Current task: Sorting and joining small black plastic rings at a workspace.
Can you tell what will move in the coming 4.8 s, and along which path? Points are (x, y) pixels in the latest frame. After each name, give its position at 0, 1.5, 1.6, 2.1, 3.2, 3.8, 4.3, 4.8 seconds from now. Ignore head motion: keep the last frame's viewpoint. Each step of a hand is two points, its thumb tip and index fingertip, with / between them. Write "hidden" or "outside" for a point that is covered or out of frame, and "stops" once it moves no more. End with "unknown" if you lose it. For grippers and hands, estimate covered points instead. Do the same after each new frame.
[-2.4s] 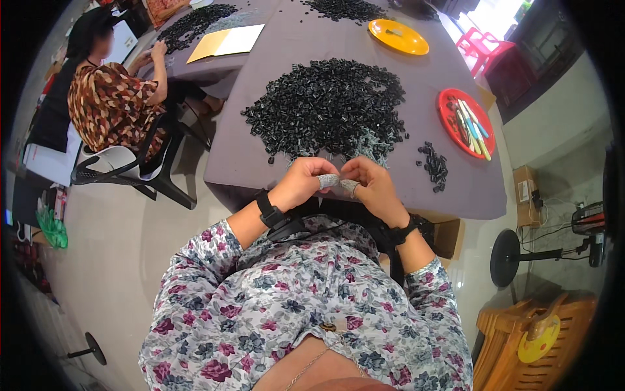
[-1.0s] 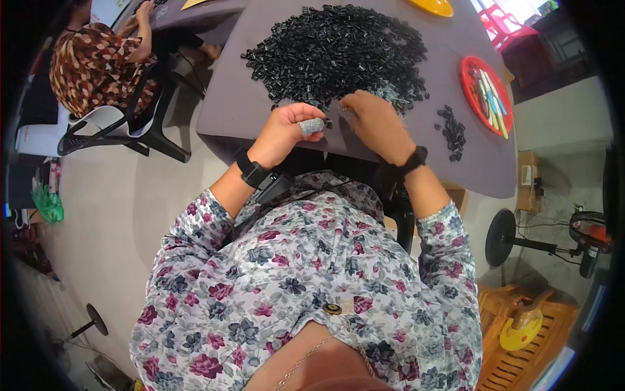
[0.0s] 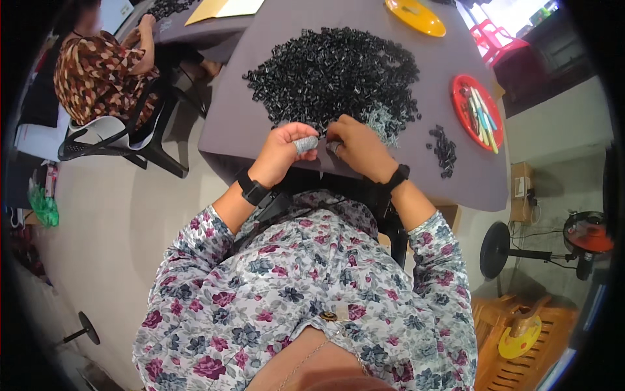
small black plastic ring with grey tie: (321, 138) (321, 135) (322, 135) (340, 130) (308, 131) (310, 130) (333, 129) (330, 133)
left hand: (311, 138)/(315, 134) (313, 138)/(316, 133) (314, 138)/(317, 134) (330, 130)/(336, 126) (298, 132)/(303, 125) (296, 134)/(304, 125) (323, 133)/(329, 126) (323, 136)/(326, 129)
right hand: (338, 147)/(334, 137) (333, 142)/(328, 133) (341, 141)/(336, 133) (363, 139)/(358, 133) (334, 131)/(327, 126) (334, 133)/(327, 123) (356, 135)/(343, 130) (350, 142)/(344, 137)

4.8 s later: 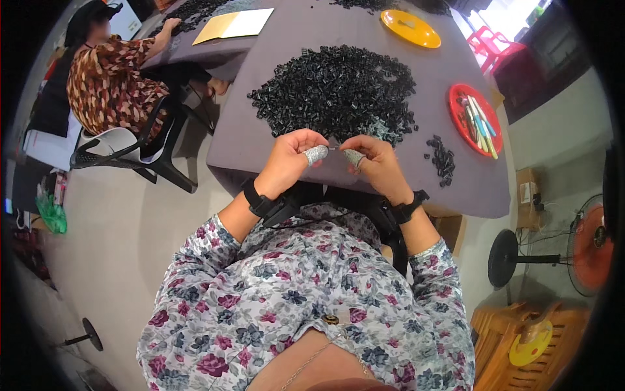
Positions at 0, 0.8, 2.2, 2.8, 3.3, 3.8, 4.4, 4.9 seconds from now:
small black plastic ring with grey tie: (330, 148) (328, 145) (337, 164) (334, 167) hidden hidden hidden hidden
left hand: (324, 151)/(326, 145) (321, 149)/(324, 144) (327, 164)/(335, 152) (327, 170)/(340, 160) (329, 173)/(340, 157) (335, 191)/(348, 174) (316, 152)/(328, 141) (335, 156)/(348, 151)
right hand: (349, 156)/(344, 152) (356, 165)/(344, 152) (346, 165)/(341, 160) (338, 183)/(332, 169) (341, 183)/(339, 169) (334, 206)/(340, 195) (431, 158)/(437, 155) (427, 162)/(425, 155)

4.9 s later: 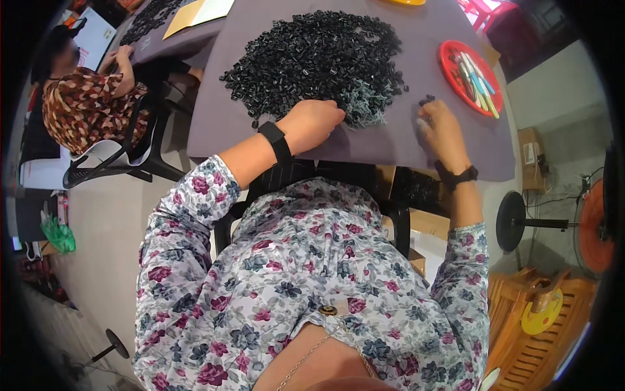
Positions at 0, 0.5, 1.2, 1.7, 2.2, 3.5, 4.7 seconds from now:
left hand: (321, 128)/(335, 121) (305, 122)/(318, 116) (294, 117)/(310, 107) (333, 123)/(342, 117) (305, 124)/(321, 116) (316, 128)/(326, 122) (298, 118)/(311, 112)
right hand: (423, 125)/(420, 117) (360, 133)/(356, 126) (371, 141)/(369, 133) stops

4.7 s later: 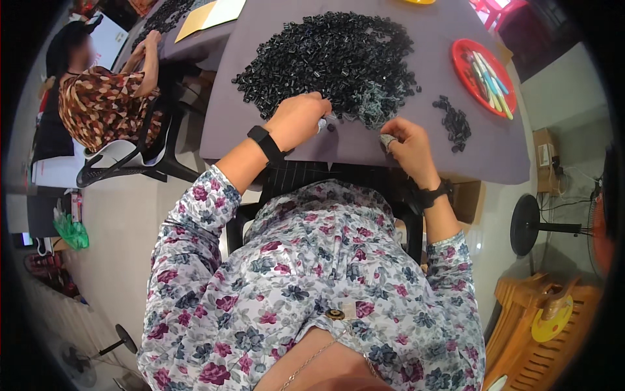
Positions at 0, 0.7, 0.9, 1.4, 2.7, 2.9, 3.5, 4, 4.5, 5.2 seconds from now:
small black plastic ring with grey tie: hidden (335, 115) (334, 120) (337, 131) (331, 148) (316, 134) (319, 134) (316, 132) (327, 120) (336, 127)
small black plastic ring: (331, 128) (331, 128) (331, 128) (331, 128) (331, 128) (331, 128) (348, 130) (345, 118) (344, 129) (339, 131)
left hand: (310, 120)/(323, 114) (320, 119)/(326, 113) (323, 120)/(329, 118) (328, 129)/(332, 128) (322, 141)/(327, 139) (309, 133)/(313, 131) (310, 130)/(314, 130) (309, 130)/(311, 129) (320, 120)/(322, 118) (327, 129)/(331, 125)
right hand: (384, 141)/(383, 135) (381, 135)/(379, 128) (352, 128)/(349, 120) (348, 136)/(343, 127) (345, 146)/(336, 134) (359, 128)/(351, 114) (354, 135)/(350, 123) (353, 126)/(353, 119) (351, 131)/(346, 124) (347, 134)/(341, 126)

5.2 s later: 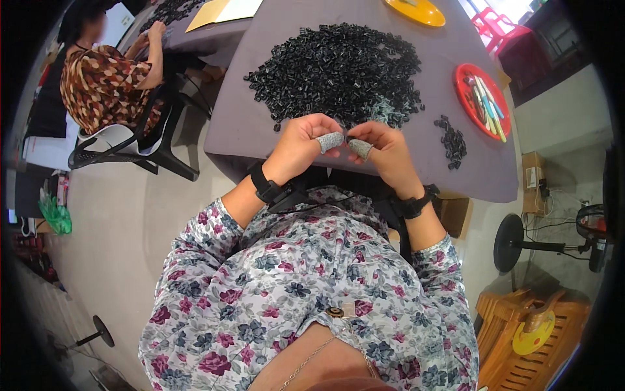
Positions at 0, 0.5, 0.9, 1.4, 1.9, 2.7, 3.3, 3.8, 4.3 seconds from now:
small black plastic ring with grey tie: (345, 136) (347, 141) (345, 140) (343, 149) (346, 156) (349, 159) hidden hidden hidden
left hand: (336, 137)/(340, 133) (340, 142)/(345, 139) (339, 139)/(345, 125) (338, 144)/(346, 134) (337, 149)/(348, 139) (341, 159)/(352, 138) (338, 166)/(354, 144) (339, 171)/(359, 150) (298, 128)/(305, 114)
right hand: (355, 144)/(349, 136) (356, 151)/(349, 138) (355, 158)/(341, 138) (351, 161)/(338, 144) (350, 165)/(342, 150) (356, 170)/(348, 150) (346, 177)/(347, 163) (351, 182)/(354, 173) (425, 153)/(432, 150)

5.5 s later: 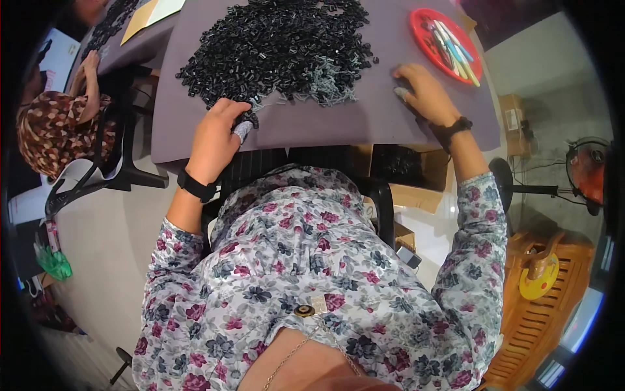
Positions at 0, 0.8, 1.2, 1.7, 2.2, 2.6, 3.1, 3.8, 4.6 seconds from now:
left hand: (234, 130)/(247, 108) (234, 125)/(248, 107) (246, 131)/(259, 108) (224, 126)/(235, 101) (209, 133)/(211, 111) (216, 127)/(223, 110) (216, 126)/(220, 111) (229, 126)/(232, 114) (248, 118)/(259, 102)
right hand: (403, 89)/(400, 74) (337, 108)/(333, 97) (327, 88)/(322, 73) (286, 106)/(270, 94) (292, 100)/(279, 92) (256, 115)/(240, 109) (265, 111)/(249, 105) (305, 99)/(299, 95) (319, 102)/(306, 92)

